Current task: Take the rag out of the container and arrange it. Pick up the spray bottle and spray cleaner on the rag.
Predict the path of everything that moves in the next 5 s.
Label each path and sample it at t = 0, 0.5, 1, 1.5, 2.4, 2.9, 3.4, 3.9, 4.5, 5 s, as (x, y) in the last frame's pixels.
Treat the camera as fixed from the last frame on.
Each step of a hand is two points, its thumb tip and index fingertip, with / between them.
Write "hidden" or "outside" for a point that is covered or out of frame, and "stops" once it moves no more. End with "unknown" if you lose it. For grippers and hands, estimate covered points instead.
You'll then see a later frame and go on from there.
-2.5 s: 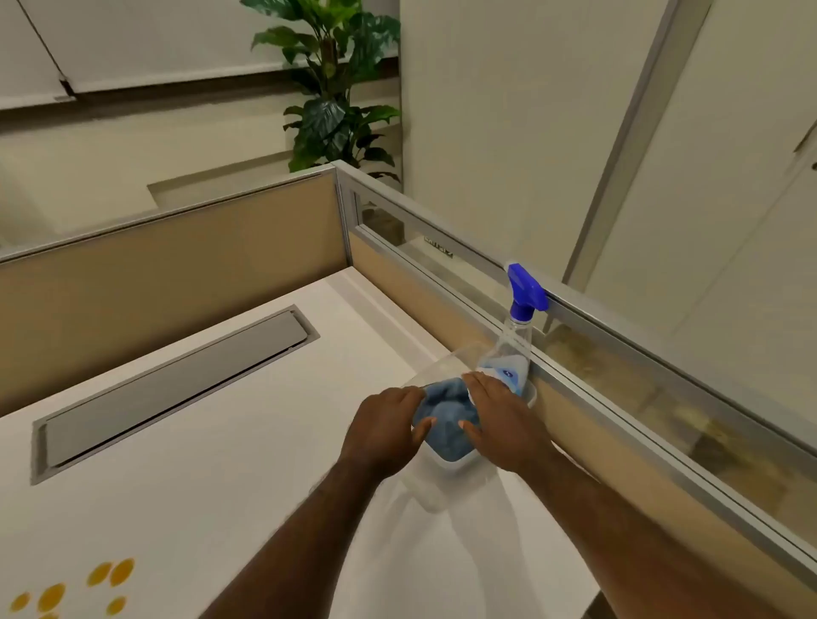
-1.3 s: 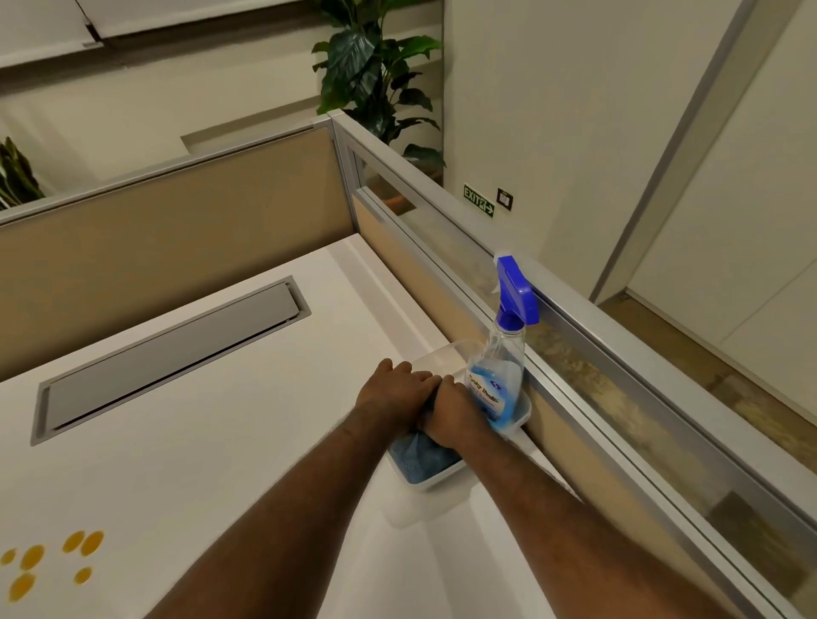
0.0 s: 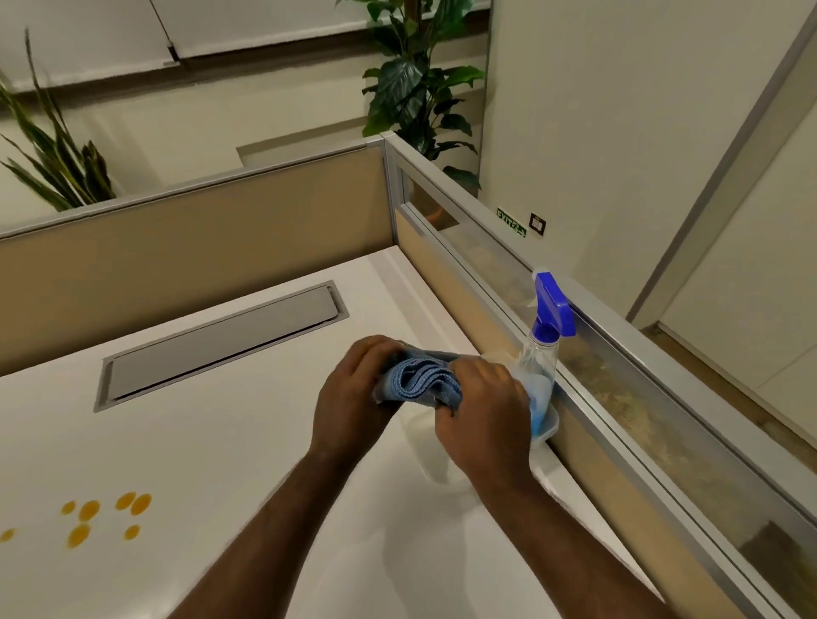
blue microfiber rag: (420, 379) (323, 431) (270, 469) (250, 458) (205, 465) (152, 428) (125, 421) (102, 423) (114, 428) (113, 433)
spray bottle with blue trigger: (537, 368) (537, 368) (537, 368) (537, 368) (513, 376) (421, 365) (262, 502) (234, 516) (241, 518) (237, 522)
left hand: (410, 390)/(386, 348) (272, 408)/(312, 401) (213, 437)/(260, 431) (188, 439)/(226, 439) (156, 452)/(183, 446) (112, 415)/(137, 402) (83, 410)/(106, 393) (69, 413)/(88, 398) (86, 413)/(102, 401) (80, 419)/(99, 405)
right hand: (428, 399)/(449, 366) (346, 446)/(350, 418) (325, 485)/(320, 452) (471, 405)/(531, 371) (488, 323)/(504, 318) (380, 297)/(408, 286) (159, 445)/(193, 422) (124, 472)/(155, 440) (121, 474)/(168, 425) (116, 476)/(165, 424)

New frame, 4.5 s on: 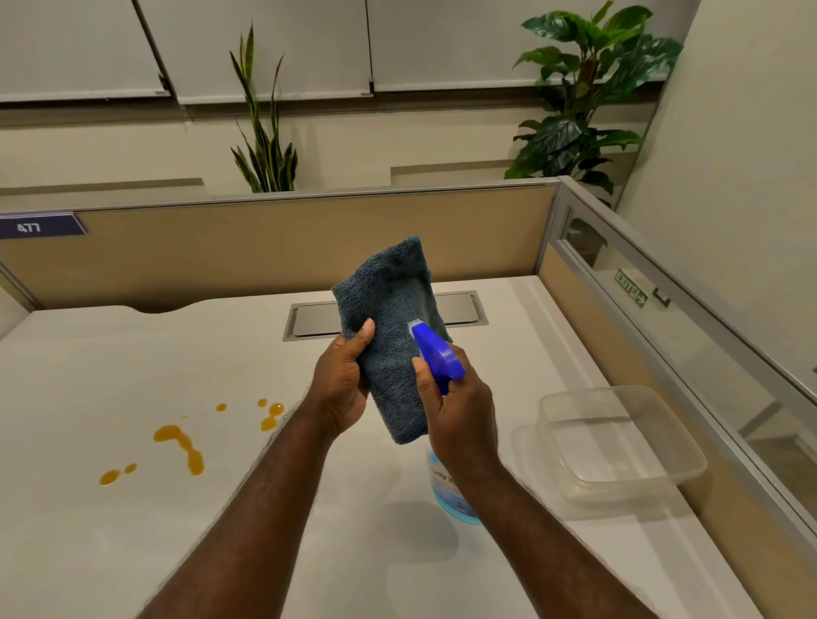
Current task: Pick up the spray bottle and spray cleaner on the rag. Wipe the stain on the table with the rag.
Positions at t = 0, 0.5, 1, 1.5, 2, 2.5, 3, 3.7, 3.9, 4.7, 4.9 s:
blue microfiber rag: (391, 337) (391, 340) (389, 340) (387, 339) (385, 340) (389, 341) (343, 365) (327, 409) (331, 419) (301, 527) (251, 512)
spray bottle with blue trigger: (451, 431) (448, 433) (448, 438) (449, 437) (453, 440) (457, 430) (468, 413) (475, 419) (472, 429) stops
left hand: (373, 322)/(380, 318) (371, 325)/(379, 320) (370, 325)/(378, 320) (367, 323)/(374, 320) (364, 325)/(373, 321) (367, 328)/(378, 326) (313, 359)/(329, 352) (291, 403)/(310, 396) (293, 413)/(314, 407) (226, 482)/(254, 460) (171, 472)/(187, 439)
right hand: (416, 362)/(430, 344) (412, 363)/(426, 344) (411, 364)/(426, 349) (414, 363)/(428, 349) (421, 364)/(436, 349) (436, 373)/(449, 354) (461, 360)/(476, 347) (459, 377)/(496, 359) (464, 443)/(504, 431) (327, 465)/(312, 471) (298, 439)/(266, 461)

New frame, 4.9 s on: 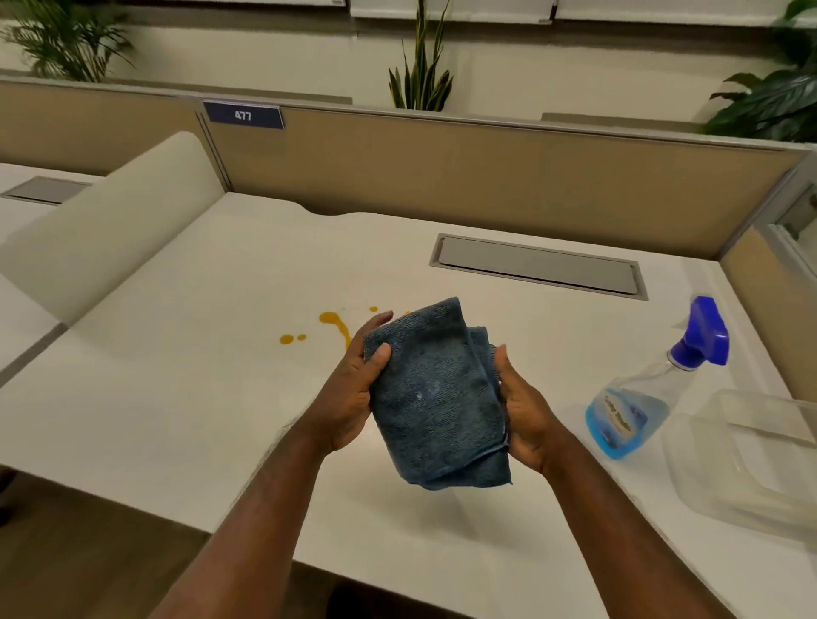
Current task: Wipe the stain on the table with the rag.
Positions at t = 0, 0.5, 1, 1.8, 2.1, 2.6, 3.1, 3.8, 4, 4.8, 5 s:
blue microfiber rag: (439, 397) (368, 334) (366, 327) (509, 338) (488, 359) (469, 361) (436, 338) (346, 321) (294, 325) (408, 393) (402, 385)
left hand: (385, 342)/(397, 319) (326, 295)/(341, 290) (361, 272)/(362, 260) (342, 374)/(320, 339) (344, 396)/(318, 359) (344, 399)/(323, 365) (336, 395)/(318, 365) (250, 383)/(224, 351) (229, 393)/(203, 355) (231, 402)/(216, 353) (221, 404)/(211, 358)
right hand: (488, 348)/(452, 359) (428, 302)/(407, 296) (426, 285)/(404, 288) (485, 316)/(498, 312) (440, 336)/(464, 331) (428, 366)/(448, 329) (397, 330)/(423, 304) (304, 317)/(324, 291) (249, 334)/(270, 305) (374, 377)/(407, 357) (365, 363)/(399, 345)

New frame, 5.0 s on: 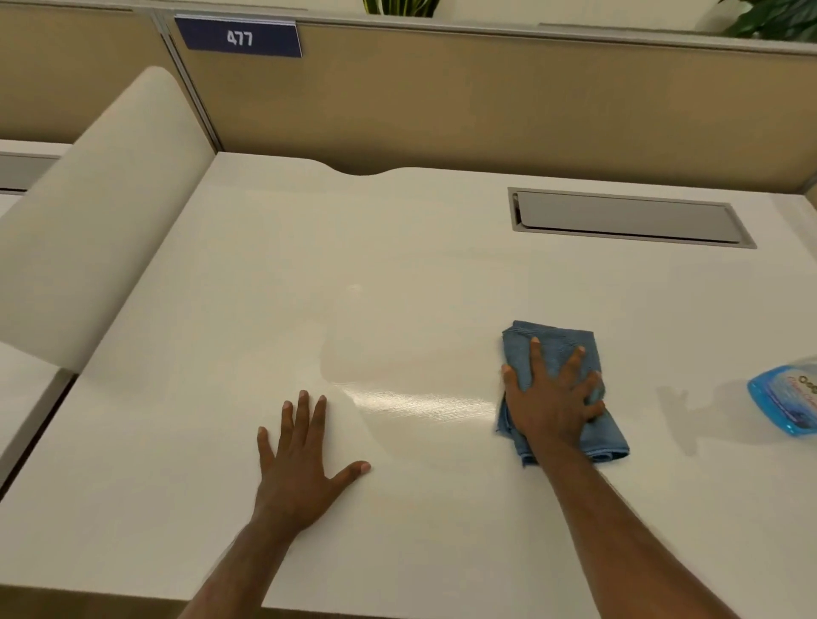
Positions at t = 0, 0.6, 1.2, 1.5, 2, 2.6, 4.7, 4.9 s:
blue microfiber rag: (558, 391) (456, 406) (549, 421) (378, 404) (389, 297) (514, 330) (623, 470) (748, 524)
left hand: (365, 460)/(315, 394) (363, 459)/(315, 395) (385, 463)/(330, 391) (348, 473)/(277, 411) (350, 457)/(283, 393) (390, 432)/(346, 368) (556, 438)/(557, 414) (672, 480)/(670, 440)
right hand: (502, 369)/(535, 341) (421, 411)/(434, 372) (490, 417)/(506, 379) (337, 419)/(332, 377) (364, 292)/(368, 267) (485, 328)/(498, 300) (659, 442)/(614, 442) (797, 496)/(769, 459)

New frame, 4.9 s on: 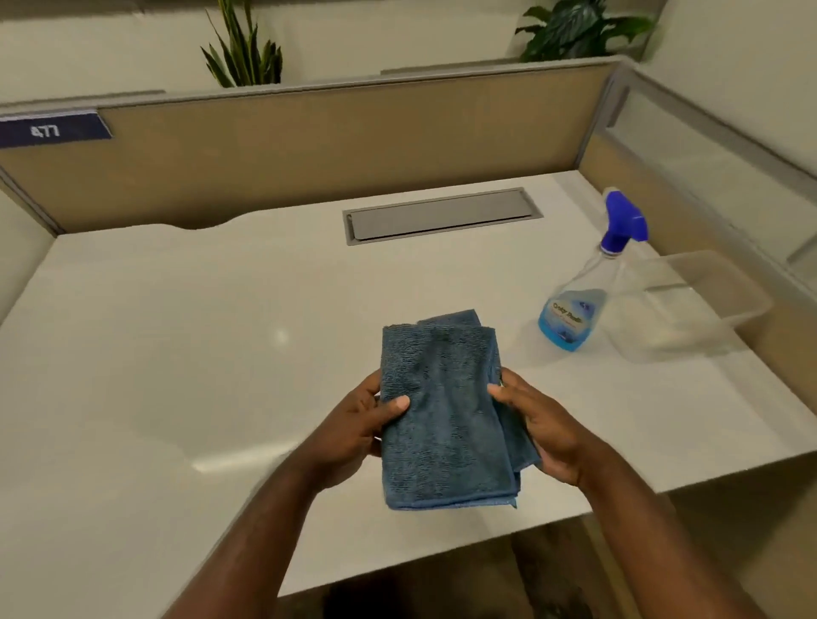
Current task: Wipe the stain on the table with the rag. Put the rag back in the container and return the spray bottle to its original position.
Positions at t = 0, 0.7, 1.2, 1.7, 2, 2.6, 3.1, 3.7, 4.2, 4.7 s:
blue microfiber rag: (449, 412) (707, 386) (769, 281) (719, 270) (695, 283) (665, 302) (682, 292) stops
spray bottle with blue trigger: (588, 285) (588, 285) (588, 285) (588, 285) (588, 285) (588, 285) (588, 285) (587, 275) (775, 191) (777, 239)
left hand: (406, 398)/(415, 371) (669, 382)/(678, 374) (752, 253)/(749, 275) (710, 246)/(708, 246) (702, 276)/(674, 230) (671, 312)/(658, 268) (687, 339)/(670, 327) (592, 354)/(532, 317) (584, 360)/(530, 321) (584, 361)/(531, 321)
right hand: (492, 383)/(473, 363) (749, 386)/(769, 364) (735, 321)/(747, 306) (742, 246)/(712, 255) (697, 264)/(684, 271) (662, 297)/(667, 299) (692, 258)/(693, 257) (582, 290)/(590, 273) (748, 203)/(776, 187) (757, 242)/(792, 223)

